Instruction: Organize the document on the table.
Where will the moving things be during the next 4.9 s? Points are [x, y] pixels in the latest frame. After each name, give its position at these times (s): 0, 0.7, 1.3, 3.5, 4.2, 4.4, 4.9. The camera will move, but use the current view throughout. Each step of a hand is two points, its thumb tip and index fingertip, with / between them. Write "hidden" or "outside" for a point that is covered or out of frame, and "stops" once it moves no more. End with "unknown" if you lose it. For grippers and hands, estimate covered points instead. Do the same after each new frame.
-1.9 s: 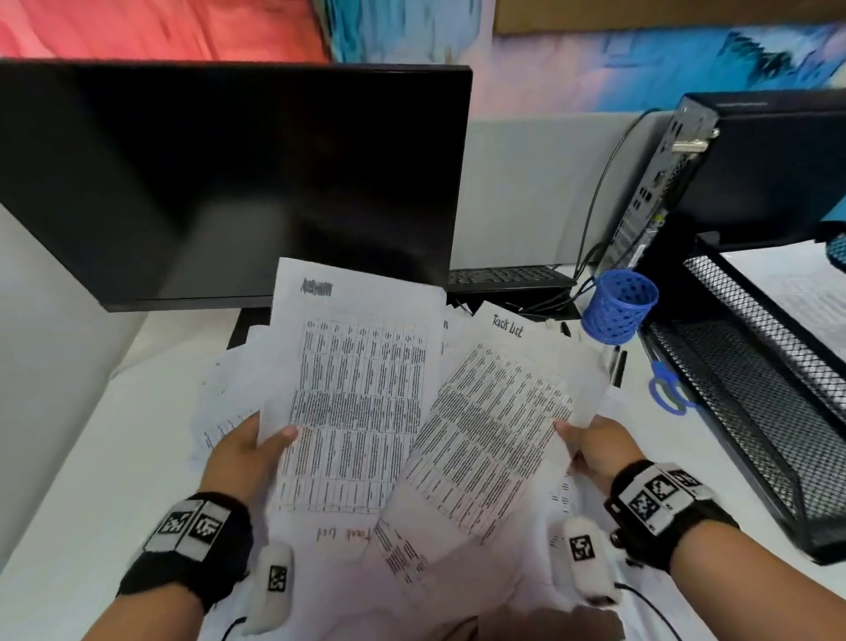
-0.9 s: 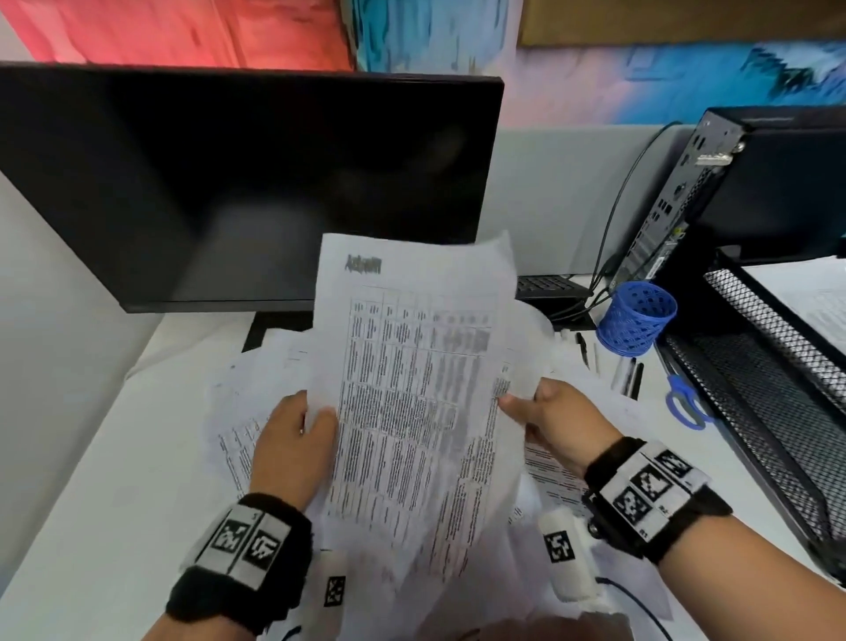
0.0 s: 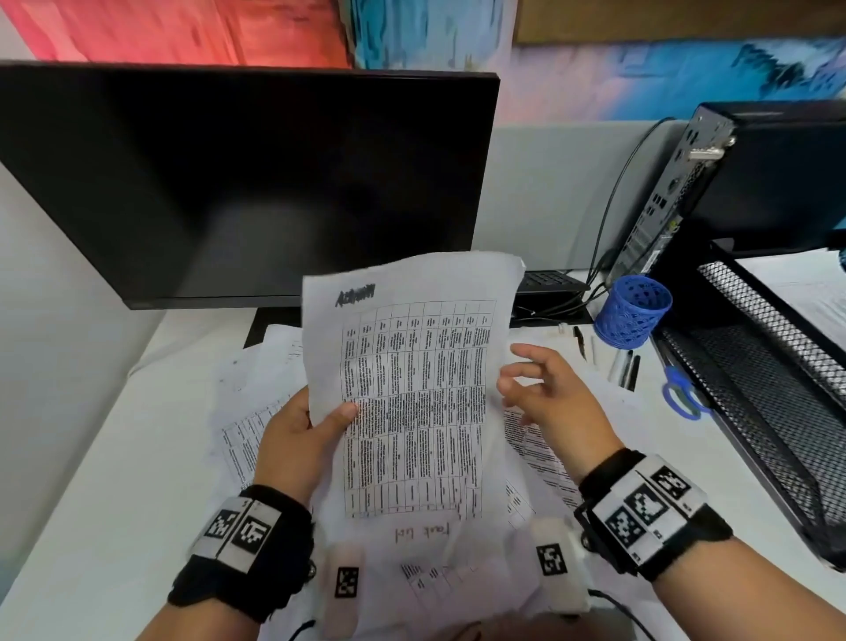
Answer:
paper stack with crossed-out Admin heading: [414, 410] [413, 398] [377, 410] [460, 486] [458, 475] [445, 460] [363, 469]
left hand: [354, 401]/[349, 374] [345, 393]/[342, 365] [311, 400]/[310, 382] [401, 492]/[399, 462] [418, 445]/[397, 435] [399, 432]/[380, 421] [303, 444]/[287, 440]
right hand: [499, 375]/[512, 345] [474, 389]/[472, 360] [443, 460]/[496, 458] [573, 427]/[584, 430] [537, 429]/[532, 419] [531, 420]/[543, 409] [491, 435]/[486, 437]

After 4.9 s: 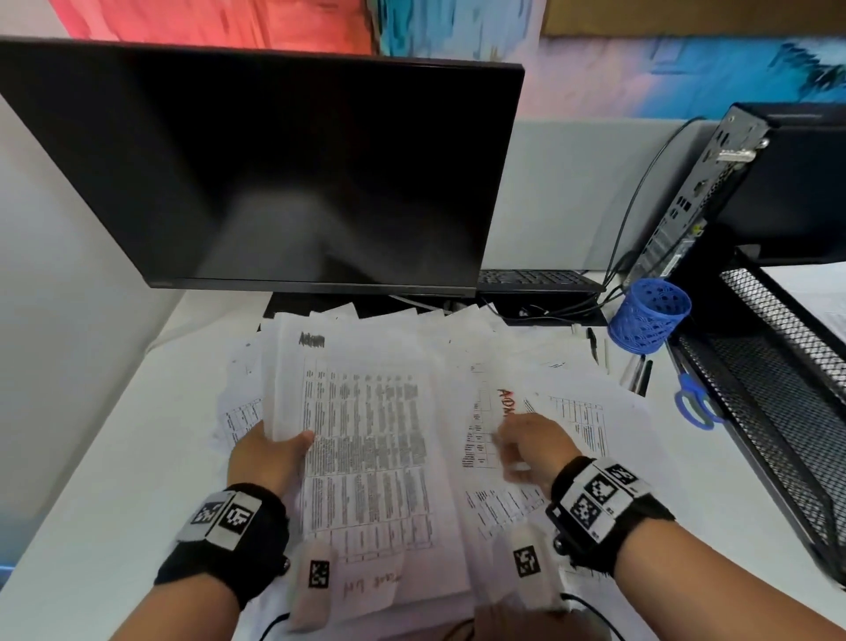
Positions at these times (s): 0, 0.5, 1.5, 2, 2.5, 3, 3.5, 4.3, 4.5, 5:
paper stack with crossed-out Admin heading: [368, 456] [389, 472] [485, 464] [504, 438] [468, 464] [476, 469] [548, 421] [425, 470] [428, 480] [421, 479]
left hand: [310, 428]/[294, 422] [335, 458]/[306, 431] [322, 443]/[284, 444] [257, 420]/[239, 431] [311, 428]/[310, 440] [316, 425]/[318, 438] [297, 440]/[287, 435] [377, 460]/[358, 442] [375, 474]/[363, 450] [360, 455]/[352, 438]
right hand: [496, 431]/[491, 432] [443, 430]/[459, 422] [552, 460]/[563, 461] [567, 444]/[568, 448] [530, 461]/[534, 467] [536, 487]/[547, 495] [620, 448]/[619, 444] [527, 440]/[520, 421] [538, 427]/[539, 401] [552, 431]/[544, 428]

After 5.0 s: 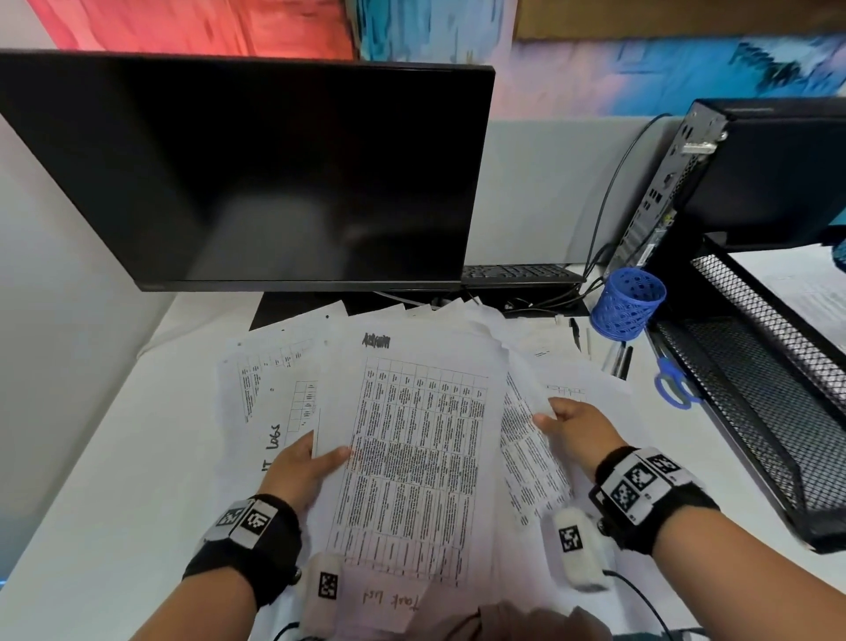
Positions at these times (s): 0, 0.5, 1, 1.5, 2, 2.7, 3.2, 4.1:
paper stack with crossed-out Admin heading: [412, 465] [412, 460] [417, 453] [427, 452] [422, 432] [437, 435] [470, 327] [488, 343]
left hand: [353, 444]/[345, 429] [344, 440]/[324, 428] [373, 458]/[356, 439] [376, 450]/[364, 437] [369, 436]/[359, 444] [371, 447]/[360, 400] [393, 356]/[376, 309] [416, 345]/[394, 312]
right hand: [537, 414]/[529, 412] [523, 452]/[531, 452] [526, 435]/[501, 429] [541, 370]/[522, 370] [524, 430]/[520, 443] [515, 435]/[505, 413] [548, 361]/[553, 348] [637, 236]/[630, 210]

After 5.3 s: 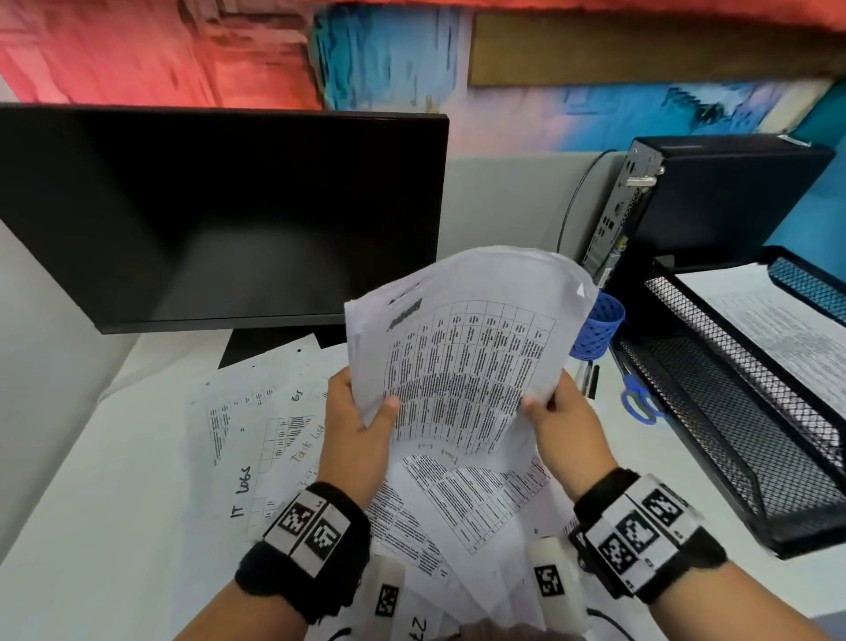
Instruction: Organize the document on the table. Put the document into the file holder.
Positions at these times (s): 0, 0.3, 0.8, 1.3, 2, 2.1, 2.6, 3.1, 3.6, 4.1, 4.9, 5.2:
paper stack with crossed-out Admin heading: [463, 367] [460, 366] [560, 394] hidden hidden hidden [714, 315] stops
paper stack with IT Logs sheets: hidden hidden hidden [457, 454] [457, 454] [457, 454] [457, 454] [457, 454] [441, 463] [444, 457] [446, 530] [428, 501]
left hand: [395, 392]/[376, 363] [389, 393]/[390, 376] [483, 395]/[479, 365] unknown
right hand: [526, 394]/[523, 354] [532, 394]/[529, 364] [620, 425]/[623, 387] unknown

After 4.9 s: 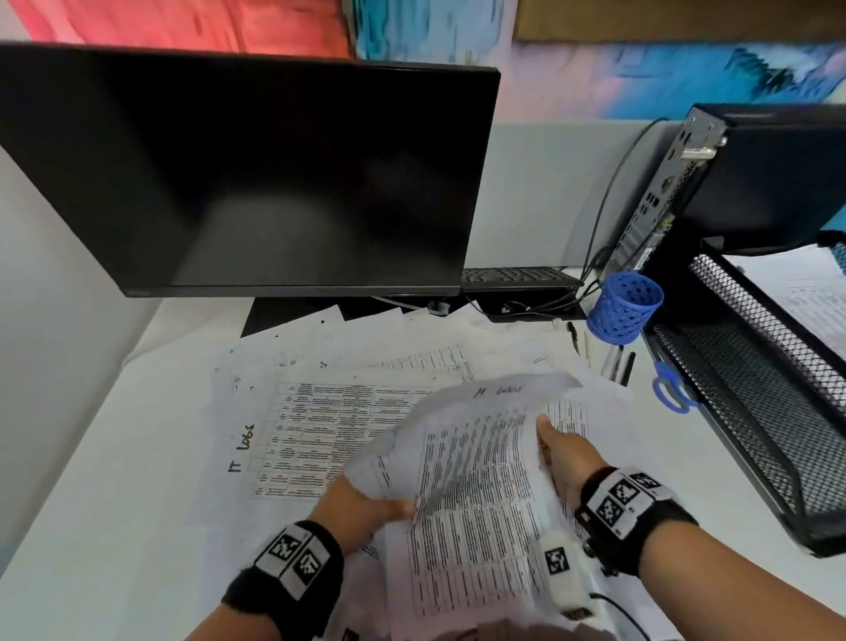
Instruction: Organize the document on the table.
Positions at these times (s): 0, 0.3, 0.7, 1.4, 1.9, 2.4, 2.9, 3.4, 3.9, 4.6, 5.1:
paper stack with IT Logs sheets: [469, 509] [452, 480] [354, 417] [397, 522] [404, 408] [393, 454] [407, 511] [420, 530] [417, 460] [433, 512] [414, 449]
hole-punched sheet with printed table: hidden hidden hidden hidden hidden hidden hidden hidden hidden [529, 375] [668, 331]
left hand: [416, 515]/[408, 462] [398, 491]/[386, 443] [315, 374]/[315, 375] [384, 444]/[380, 420] [348, 385]/[341, 361] [320, 440]/[320, 442] [355, 493]/[358, 487] [365, 471]/[366, 464] [347, 421]/[352, 410] [410, 430]/[396, 394] [364, 392]/[360, 388]
right hand: [541, 412]/[533, 454] [527, 462]/[523, 456] [541, 466]/[523, 442] [572, 481]/[557, 464] [559, 461]/[544, 438] [563, 445]/[575, 432] [581, 462]/[581, 464] [521, 452]/[529, 452] [531, 435]/[535, 427] [569, 406]/[570, 412] [751, 322]/[735, 334]

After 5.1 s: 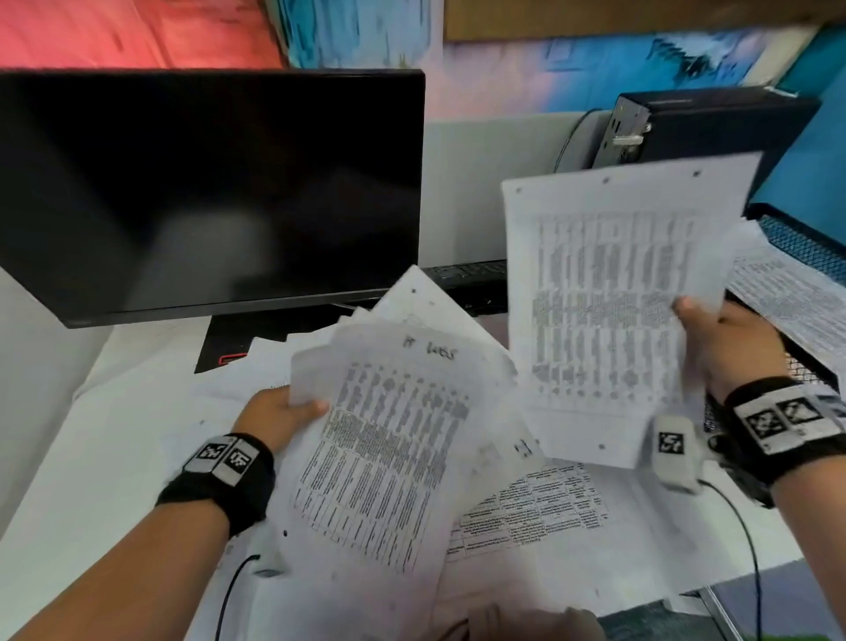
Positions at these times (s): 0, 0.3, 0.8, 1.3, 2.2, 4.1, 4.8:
paper stack with IT Logs sheets: [383, 452] [371, 407] [409, 457] [330, 414] [313, 401] [430, 439] [455, 274]
hole-punched sheet with printed table: [611, 311] [625, 300] [409, 457] [331, 413] [313, 401] hidden hidden
left hand: [326, 401]/[323, 397] [304, 397]/[297, 394] [351, 415]/[328, 428] [272, 398]/[246, 430] [247, 411]/[251, 400] [361, 427]/[358, 405] [338, 328]/[338, 296]
right hand: [681, 295]/[670, 308] [669, 287]/[668, 302] [469, 435]/[469, 446] [460, 462]/[456, 443] [553, 374]/[539, 376] [509, 305]/[514, 312] [545, 317]/[540, 309]

